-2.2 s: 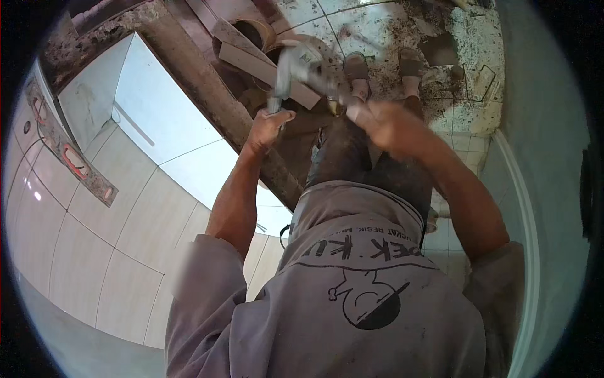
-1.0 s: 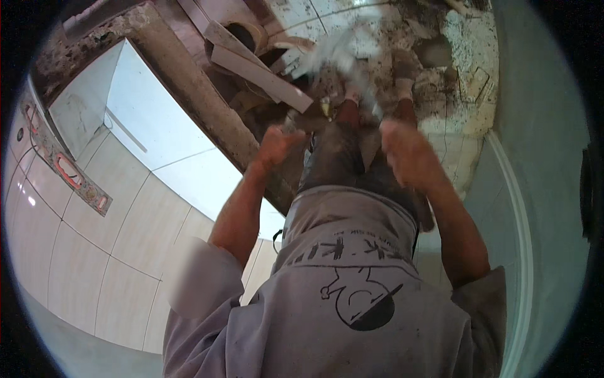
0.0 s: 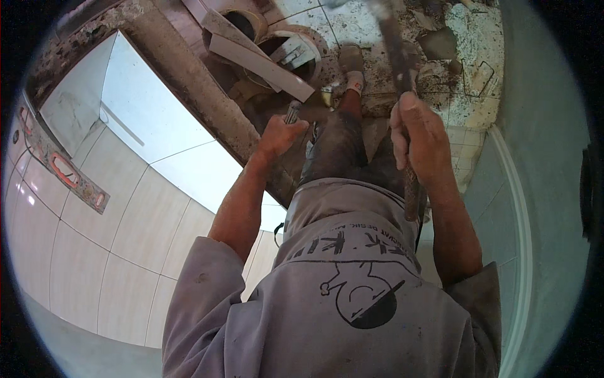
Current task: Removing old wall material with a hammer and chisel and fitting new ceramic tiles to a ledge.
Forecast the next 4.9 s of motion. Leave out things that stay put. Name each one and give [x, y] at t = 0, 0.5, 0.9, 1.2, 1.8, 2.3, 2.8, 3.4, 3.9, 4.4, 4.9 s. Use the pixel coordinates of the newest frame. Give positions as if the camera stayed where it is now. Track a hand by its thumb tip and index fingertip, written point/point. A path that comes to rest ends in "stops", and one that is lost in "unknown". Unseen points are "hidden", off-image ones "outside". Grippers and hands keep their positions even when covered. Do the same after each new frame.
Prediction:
claw hammer: [406, 87] [402, 97] [409, 77] [382, 100] [399, 102] [396, 90] [360, 132] [379, 118] [378, 93] [356, 120] [379, 94]
left hand: [305, 125]/[294, 136] [307, 126]/[297, 135] [299, 116]/[294, 126] [301, 115]/[294, 126] [306, 126]/[299, 129] [309, 130]/[301, 135] [316, 135]/[306, 141] [302, 110]/[295, 119] [307, 118]/[298, 125] [306, 129]/[300, 129] [309, 109]/[298, 118]
right hand: [405, 103]/[395, 132] [391, 126]/[392, 125] [409, 95]/[409, 116] [386, 101]/[388, 131] [388, 131]/[385, 123] [392, 116]/[389, 130] [368, 132]/[364, 119] [383, 124]/[385, 146] [376, 108]/[381, 109] [349, 131]/[366, 124] [384, 95]/[389, 125]

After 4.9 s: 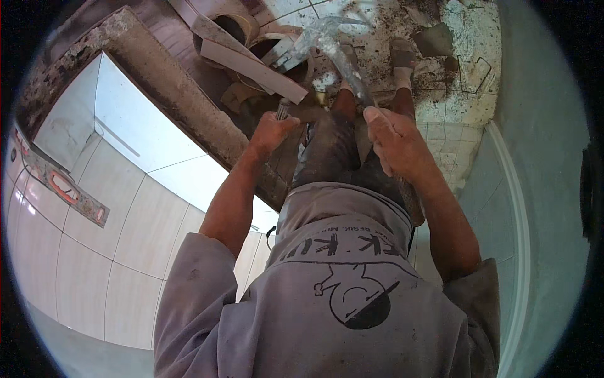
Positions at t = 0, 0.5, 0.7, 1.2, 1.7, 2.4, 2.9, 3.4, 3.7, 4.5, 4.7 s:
claw hammer: [368, 104] [367, 108] [354, 109] [355, 124] [368, 79] [355, 128] [360, 104] [373, 114] [359, 139] [393, 111] [401, 116]
steel chisel: [277, 126] [281, 127] [281, 126] [286, 136] [278, 134] [284, 142] [280, 131] [285, 139] [286, 145] [267, 127] [273, 132]
left hand: [300, 116]/[289, 125] [300, 122]/[290, 131] [304, 122]/[289, 133] [300, 128]/[295, 134] [295, 130]/[287, 135] [303, 129]/[299, 136] [298, 125]/[291, 130] [307, 133]/[298, 135] [306, 138]/[295, 142] [290, 123]/[278, 130] [300, 128]/[283, 135]
right hand: [373, 106]/[379, 135] [364, 120]/[373, 140] [368, 106]/[371, 118] [362, 132]/[369, 148] [365, 114]/[370, 122] [355, 138]/[367, 159] [365, 111]/[372, 139] [369, 129]/[379, 150] [359, 143]/[369, 162] [399, 125]/[396, 150] [396, 127]/[387, 135]

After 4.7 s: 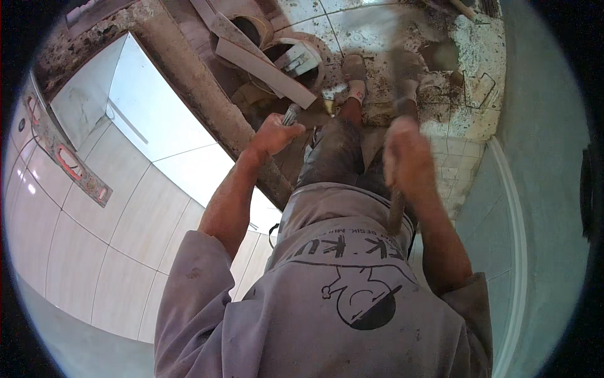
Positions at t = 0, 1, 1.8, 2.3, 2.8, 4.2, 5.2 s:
claw hammer: [404, 115] [368, 86] [414, 64] [382, 115] [407, 122] [393, 102] [371, 73]
steel chisel: [282, 129] [265, 111] [274, 116] [303, 118] [316, 151] [341, 153] [315, 205]
left hand: [308, 126]/[292, 132] [285, 102]/[279, 113] [294, 114]/[285, 121] [321, 114]/[317, 116] [319, 150]/[315, 148] [337, 156]/[334, 153] [307, 202]/[300, 221]
right hand: [399, 124]/[390, 133] [376, 94]/[377, 124] [394, 90]/[390, 118] [386, 113]/[391, 143] [413, 125]/[426, 131] [392, 91]/[396, 95] [364, 66]/[367, 64]

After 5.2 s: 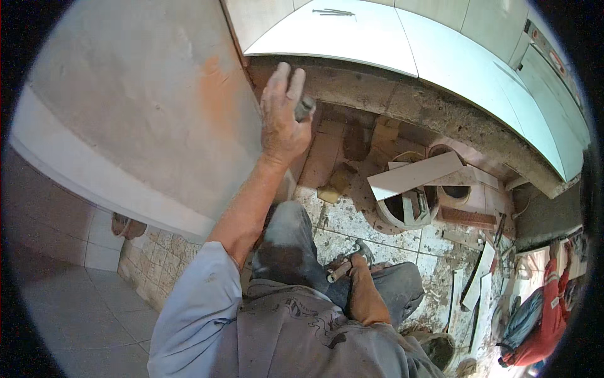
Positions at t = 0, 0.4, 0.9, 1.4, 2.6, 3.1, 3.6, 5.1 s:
claw hammer: [347, 262] [354, 257] [417, 269] [412, 290] [407, 291] [407, 290] [407, 290] hidden
steel chisel: [298, 115] [279, 118] [282, 116] [285, 123] hidden [428, 258] [402, 277] hidden
long white ceramic tile strip: [415, 174] [415, 174] [415, 174] [415, 174] [415, 174] [415, 174] [415, 174] [378, 201]
left hand: [312, 106]/[300, 73] [292, 113]/[272, 81] [310, 113]/[282, 79] [314, 120]/[286, 89] [293, 97]/[295, 98] [290, 74]/[293, 82] [284, 79]/[293, 97] [337, 193]/[355, 191]
right hand: [349, 255]/[347, 258] [353, 248]/[347, 249] [414, 263]/[409, 267] [400, 294]/[398, 294] [397, 292]/[399, 295] [428, 250]/[427, 253] [390, 187]/[390, 193] [480, 265]/[472, 262]

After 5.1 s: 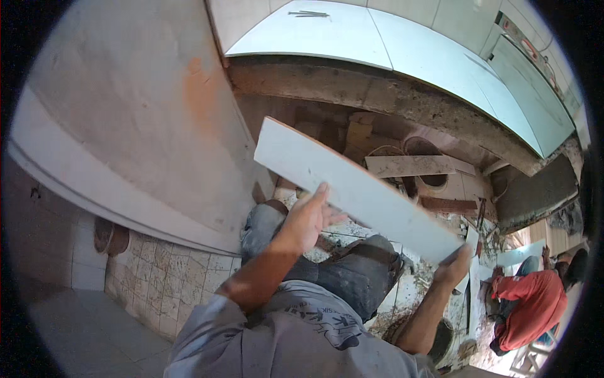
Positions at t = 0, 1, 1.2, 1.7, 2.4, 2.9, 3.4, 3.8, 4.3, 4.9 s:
long white ceramic tile strip: [361, 192] [357, 92] [355, 90] [372, 93] [384, 96] [377, 92] [387, 93] [376, 91] [362, 88] [358, 88]
left hand: [321, 186]/[337, 184] [305, 79]/[322, 98] [304, 78]/[321, 95] [302, 77]/[313, 95] [305, 75]/[318, 87] [302, 74]/[316, 81] [304, 73]/[319, 81] [310, 64]/[326, 76] stops
right hand: [467, 244]/[459, 243] [486, 121]/[487, 120] [474, 120]/[490, 121] [459, 124]/[484, 132] [455, 122]/[484, 128] [457, 118]/[484, 126] [454, 101]/[485, 122] [458, 100]/[486, 123] [403, 89]/[449, 98] [373, 116]/[381, 76]

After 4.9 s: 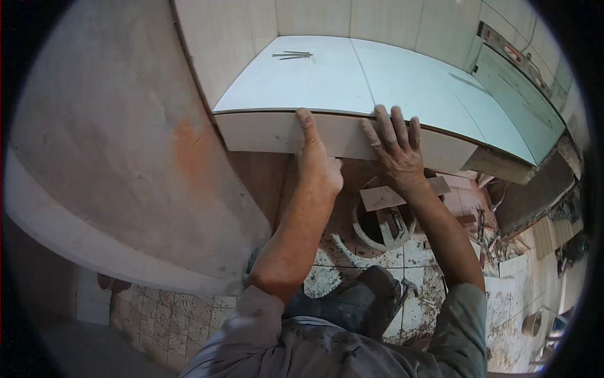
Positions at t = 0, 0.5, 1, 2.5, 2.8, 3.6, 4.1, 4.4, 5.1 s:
long white ceramic tile strip: [344, 135] [348, 138] [368, 137] [366, 138] [362, 141] [358, 156] [359, 176] [361, 177] [362, 168]
left hand: [296, 114]/[316, 123] [313, 172]/[274, 140] [346, 163]/[356, 113] [353, 160]/[355, 117] [354, 164]/[355, 122] [345, 177]/[295, 144] [264, 136]/[295, 164] [267, 131]/[305, 162] [333, 134]/[341, 153]
right hand: [362, 158]/[366, 119] [362, 155]/[361, 124] [365, 148]/[361, 121] [383, 160]/[380, 127] [384, 162]/[381, 132] [381, 159]/[374, 178] [385, 173]/[375, 183] [386, 177]/[376, 190] [385, 162]/[379, 172]

